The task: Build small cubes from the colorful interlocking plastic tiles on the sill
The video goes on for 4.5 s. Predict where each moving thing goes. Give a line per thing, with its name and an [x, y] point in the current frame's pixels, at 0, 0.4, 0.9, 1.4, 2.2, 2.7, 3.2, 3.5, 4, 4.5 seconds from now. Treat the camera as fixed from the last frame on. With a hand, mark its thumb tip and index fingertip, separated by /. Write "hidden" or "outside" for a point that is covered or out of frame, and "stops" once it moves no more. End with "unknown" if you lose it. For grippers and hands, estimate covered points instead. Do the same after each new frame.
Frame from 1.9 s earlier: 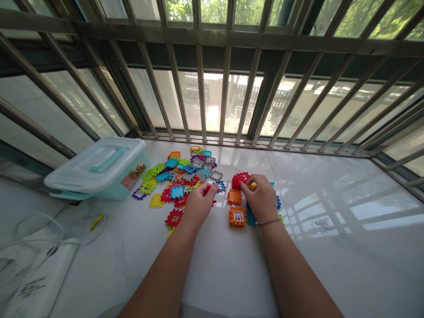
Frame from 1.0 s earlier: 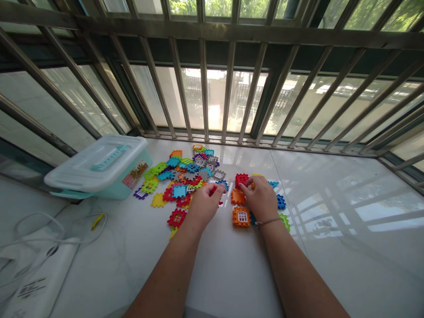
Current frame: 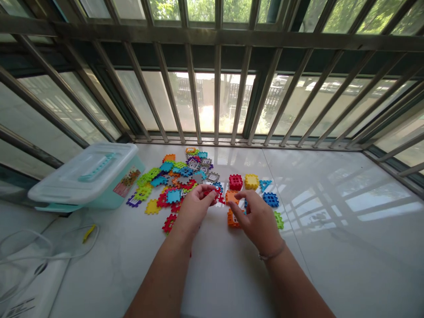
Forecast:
red triangular tile: [217, 193] [226, 201] [226, 210] [215, 209] [218, 203] [216, 206] stops
red triangular tile: hidden hidden hidden [186, 251] [186, 251] [186, 251] [186, 251] [186, 251] [190, 242] [202, 240]
left hand: [220, 191]/[215, 189] [224, 195]/[216, 190] [230, 201]/[224, 195] [216, 202]/[215, 202] [223, 202]/[224, 193] [209, 198]/[208, 190] [184, 176]/[193, 184] [168, 174]/[176, 184] [212, 192]/[209, 205] [212, 207]/[207, 214]
right hand: [231, 200]/[235, 198] [233, 203]/[235, 199] [236, 201]/[235, 201] [237, 201]/[236, 202] [232, 204]/[232, 204] [233, 204]/[232, 205] [205, 234]/[205, 234] [188, 269]/[182, 261] [199, 248]/[199, 246] [212, 241]/[206, 239]

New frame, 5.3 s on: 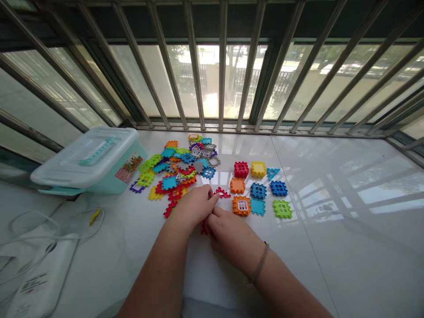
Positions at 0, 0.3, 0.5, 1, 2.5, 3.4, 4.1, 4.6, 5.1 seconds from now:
red triangular tile: [222, 193] [222, 193] [222, 193] [222, 193] [222, 193] [222, 193] [219, 196] [212, 191] [225, 183]
red triangular tile: [204, 228] [203, 226] [206, 225] [227, 187] [216, 177] [227, 186] [212, 189] [212, 188] [225, 180]
left hand: [217, 195]/[212, 201] [217, 194]/[213, 201] [222, 188]/[215, 200] [232, 186]/[225, 188] [218, 181]/[213, 174] [234, 191]/[230, 181] [216, 191]/[215, 191] [214, 185]/[209, 185] [226, 181]/[217, 178]
right hand: [215, 230]/[205, 223] [214, 230]/[206, 234] [215, 226]/[208, 230] [238, 193]/[234, 194] [233, 196]/[230, 189] stops

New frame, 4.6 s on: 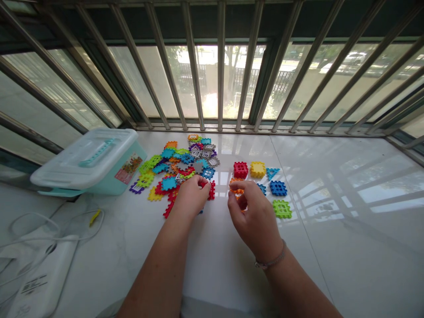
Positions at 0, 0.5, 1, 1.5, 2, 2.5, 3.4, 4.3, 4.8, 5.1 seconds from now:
red triangular tile: [211, 192] [223, 184] [213, 187] [211, 191] [210, 191] [213, 188] [216, 189] stops
red triangular tile: [211, 188] [223, 181] [214, 183] [212, 188] hidden hidden hidden hidden hidden hidden
left hand: [214, 186]/[208, 185] [225, 181]/[216, 178] [217, 181]/[210, 180] [207, 186]/[210, 185] [211, 183]/[206, 184] [211, 192]/[212, 188] [214, 191]/[216, 191] [216, 185]/[210, 194] [218, 190]/[213, 194] [216, 196]/[216, 193]
right hand: [233, 195]/[230, 190] [233, 194]/[231, 187] [233, 193]/[232, 186] [232, 194]/[230, 187] [231, 196]/[228, 190] [228, 197]/[226, 192] [227, 199]/[223, 196] [225, 199]/[221, 198] [223, 202]/[219, 200] [221, 203]/[217, 203]

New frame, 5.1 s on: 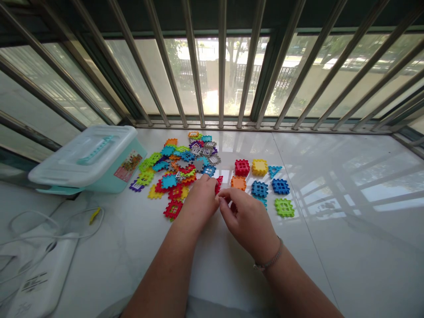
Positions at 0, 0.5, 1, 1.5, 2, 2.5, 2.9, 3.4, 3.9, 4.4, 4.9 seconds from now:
left hand: [217, 194]/[217, 191] [215, 196]/[217, 193] [215, 197]/[218, 195] [212, 194]/[215, 197] [210, 193]/[213, 197] [210, 192]/[213, 194] [208, 193]/[214, 192] [211, 193]/[213, 193] stops
right hand: [222, 201]/[219, 201] [221, 202]/[219, 204] [220, 203]/[217, 205] [218, 205]/[216, 206] [217, 207]/[215, 208] stops

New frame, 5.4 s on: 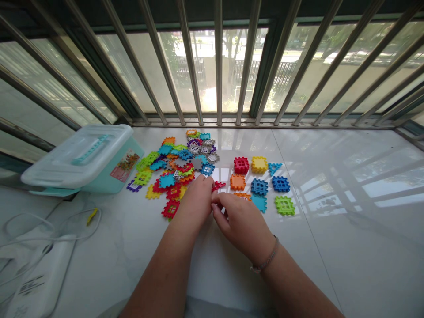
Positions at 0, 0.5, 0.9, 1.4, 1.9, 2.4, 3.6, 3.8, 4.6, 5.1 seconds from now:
red triangular tile: [218, 185] [218, 186] [218, 186] [218, 186] [219, 187] [219, 187] [219, 187] [218, 186] [217, 187] [219, 177]
left hand: [211, 191]/[211, 193] [211, 192]/[212, 193] [210, 192]/[212, 193] [210, 193]/[212, 194] [210, 194]/[213, 193] [209, 193]/[212, 194] [209, 193]/[212, 195] [208, 193]/[211, 194] [206, 192]/[210, 194] [216, 183]/[215, 185]

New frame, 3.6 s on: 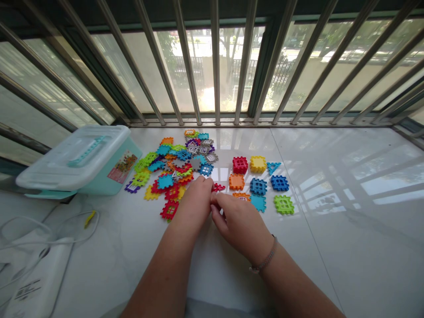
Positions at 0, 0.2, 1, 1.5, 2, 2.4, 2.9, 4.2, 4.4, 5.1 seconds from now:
red triangular tile: [218, 187] [217, 186] [216, 187] [218, 177] [218, 173] [219, 174] [219, 176] [221, 179] stops
left hand: [208, 193]/[211, 195] [207, 193]/[210, 194] [205, 192]/[209, 194] [215, 183]/[214, 185] [216, 180]/[215, 182] [217, 181]/[216, 183] [216, 183]/[216, 185] [215, 186]/[218, 186] [215, 186]/[217, 186] [214, 189]/[217, 188]
right hand: [214, 208]/[212, 209] [215, 209]/[212, 210] [211, 209]/[209, 211] [213, 207]/[211, 209] [220, 199]/[215, 194] [218, 202]/[216, 204] stops

